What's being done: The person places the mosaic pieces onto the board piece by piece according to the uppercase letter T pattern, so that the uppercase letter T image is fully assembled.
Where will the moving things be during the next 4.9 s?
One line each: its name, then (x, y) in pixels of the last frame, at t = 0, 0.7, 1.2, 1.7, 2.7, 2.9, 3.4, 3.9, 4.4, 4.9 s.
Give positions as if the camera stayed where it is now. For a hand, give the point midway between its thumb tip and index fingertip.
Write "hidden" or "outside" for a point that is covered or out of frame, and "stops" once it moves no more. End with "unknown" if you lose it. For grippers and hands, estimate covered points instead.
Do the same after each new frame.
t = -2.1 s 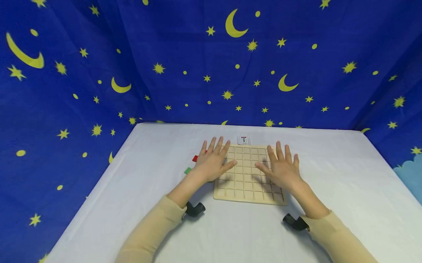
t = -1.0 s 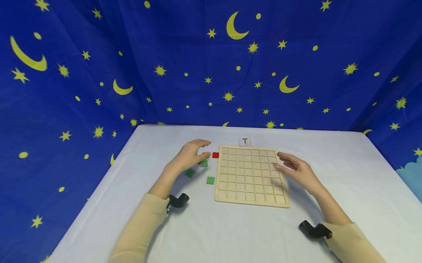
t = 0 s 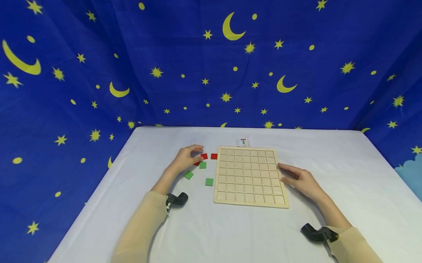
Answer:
red square tile: (204, 156) (204, 155) (208, 148) (222, 148) (250, 149) (254, 150) (257, 153) (256, 157) stops
left hand: (202, 153) (202, 152) (206, 147) (220, 146) (250, 146) (253, 147) (257, 151) (256, 154) stops

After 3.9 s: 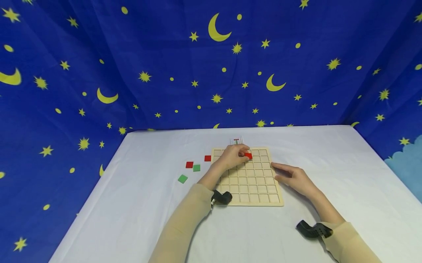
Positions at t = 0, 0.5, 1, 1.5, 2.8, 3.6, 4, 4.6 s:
red square tile: (208, 159) (208, 159) (208, 159) (208, 159) (208, 159) (207, 158) (207, 158) (204, 151)
left hand: (248, 154) (248, 156) (249, 156) (246, 153) (204, 154) (204, 157) (204, 156) (201, 149)

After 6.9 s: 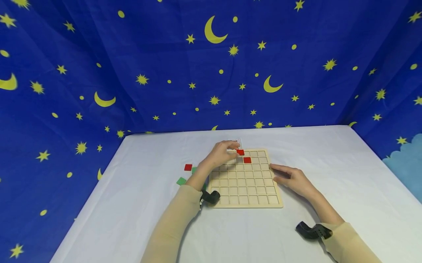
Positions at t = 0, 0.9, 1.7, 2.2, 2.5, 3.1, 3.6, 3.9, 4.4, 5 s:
left hand: (238, 150) (237, 157) (238, 156) (232, 148) (215, 145) (192, 149) (183, 157) (184, 163) (185, 165) (184, 160)

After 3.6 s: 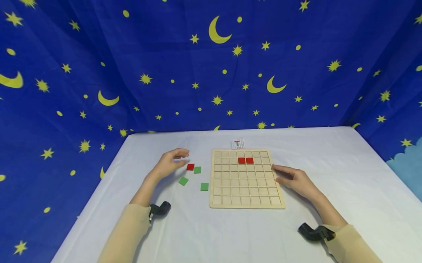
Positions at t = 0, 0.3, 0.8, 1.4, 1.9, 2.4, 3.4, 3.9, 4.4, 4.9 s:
red square tile: (190, 167) (190, 167) (191, 167) (190, 160) (192, 154) (202, 152) (227, 149) (235, 152) (234, 156) (235, 160)
left hand: (186, 157) (186, 162) (188, 165) (186, 160) (189, 153) (199, 151) (224, 148) (232, 150) (232, 154) (233, 158)

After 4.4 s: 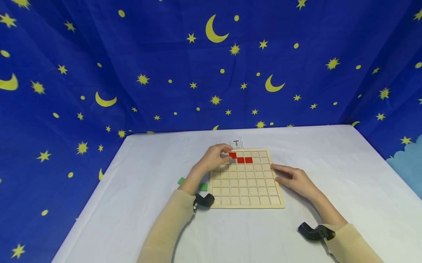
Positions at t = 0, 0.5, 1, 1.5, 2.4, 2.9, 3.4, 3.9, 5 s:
green square tile: (204, 187) (204, 187) (204, 187) (204, 187) (204, 187) (204, 187) (204, 187) (204, 187) (204, 174)
left hand: (231, 154) (232, 158) (231, 158) (232, 157) (211, 164) (197, 175) (199, 183) (201, 187) (201, 173)

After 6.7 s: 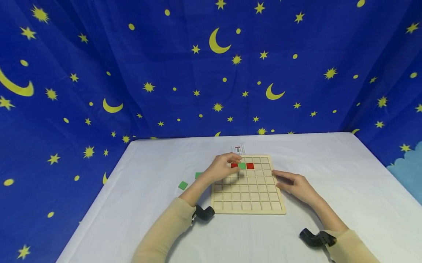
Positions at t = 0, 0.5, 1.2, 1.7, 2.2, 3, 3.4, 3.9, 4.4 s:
left hand: (240, 164) (243, 166) (241, 170) (242, 170) (244, 166) (213, 155) (199, 158) (195, 167) (194, 172)

